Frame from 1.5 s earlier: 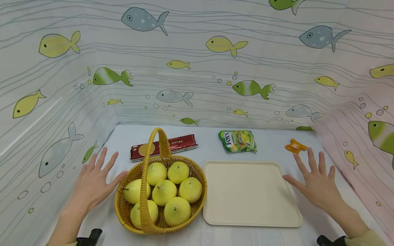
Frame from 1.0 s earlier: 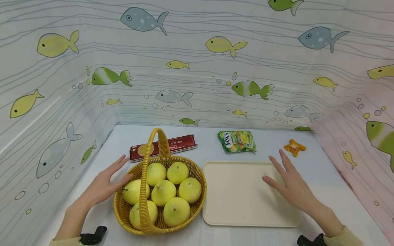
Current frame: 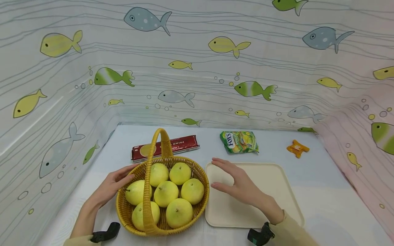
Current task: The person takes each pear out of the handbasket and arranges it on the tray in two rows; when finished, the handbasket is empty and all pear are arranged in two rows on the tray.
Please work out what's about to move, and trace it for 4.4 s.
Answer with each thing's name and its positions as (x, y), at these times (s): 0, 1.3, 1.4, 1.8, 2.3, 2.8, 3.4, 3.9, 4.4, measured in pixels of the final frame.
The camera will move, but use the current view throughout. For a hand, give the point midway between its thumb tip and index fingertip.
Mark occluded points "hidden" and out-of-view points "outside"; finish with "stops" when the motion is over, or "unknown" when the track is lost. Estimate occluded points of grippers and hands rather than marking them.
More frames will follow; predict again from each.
yellow pear: (193, 191) (193, 191) (192, 191) (192, 191) (192, 191) (193, 187) (197, 181) (207, 172) (217, 163)
right hand: (207, 174) (185, 192) (185, 192) (186, 193) (186, 191) (187, 188) (192, 182) (203, 173) (213, 164)

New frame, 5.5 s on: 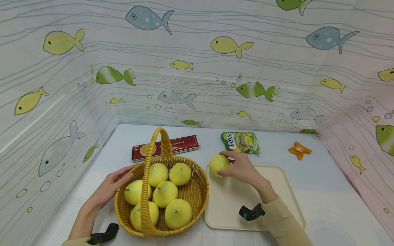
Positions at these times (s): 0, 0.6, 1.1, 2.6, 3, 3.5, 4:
right hand: (215, 165) (213, 168) (213, 167) (214, 165) (217, 158) (218, 154) (207, 158)

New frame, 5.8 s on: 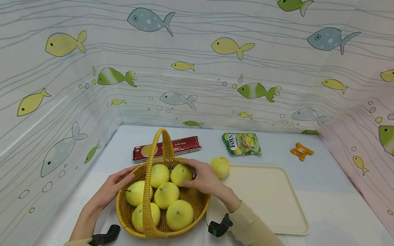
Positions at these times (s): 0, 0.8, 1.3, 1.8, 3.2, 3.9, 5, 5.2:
yellow pear: (182, 175) (181, 176) (182, 176) (182, 176) (182, 175) (186, 172) (203, 160) (205, 158)
right hand: (176, 173) (176, 176) (176, 177) (176, 177) (176, 176) (180, 172) (198, 161) (201, 160)

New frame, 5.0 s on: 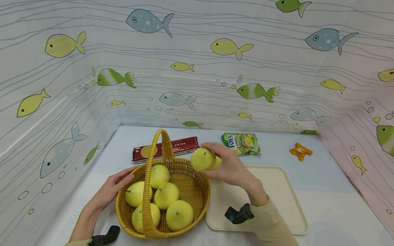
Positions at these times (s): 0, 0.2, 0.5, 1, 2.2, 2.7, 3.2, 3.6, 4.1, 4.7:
yellow pear: (202, 160) (205, 158) (211, 157) (232, 157) (243, 162) (242, 166) stops
right hand: (198, 162) (200, 160) (207, 158) (228, 158) (239, 162) (238, 166) (237, 168) stops

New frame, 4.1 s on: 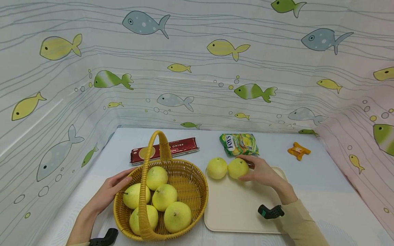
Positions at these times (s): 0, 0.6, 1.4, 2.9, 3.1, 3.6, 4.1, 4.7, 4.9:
right hand: (234, 169) (234, 169) (234, 169) (239, 159) (239, 158) (236, 158) (226, 163) (199, 170) (193, 172)

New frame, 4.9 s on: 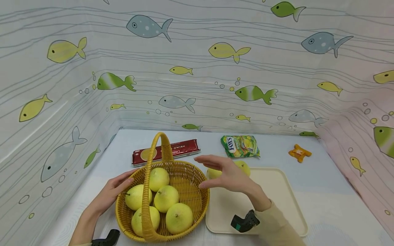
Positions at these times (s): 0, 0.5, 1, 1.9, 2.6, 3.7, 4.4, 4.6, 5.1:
right hand: (195, 173) (189, 180) (182, 189) (174, 206) (176, 216) stops

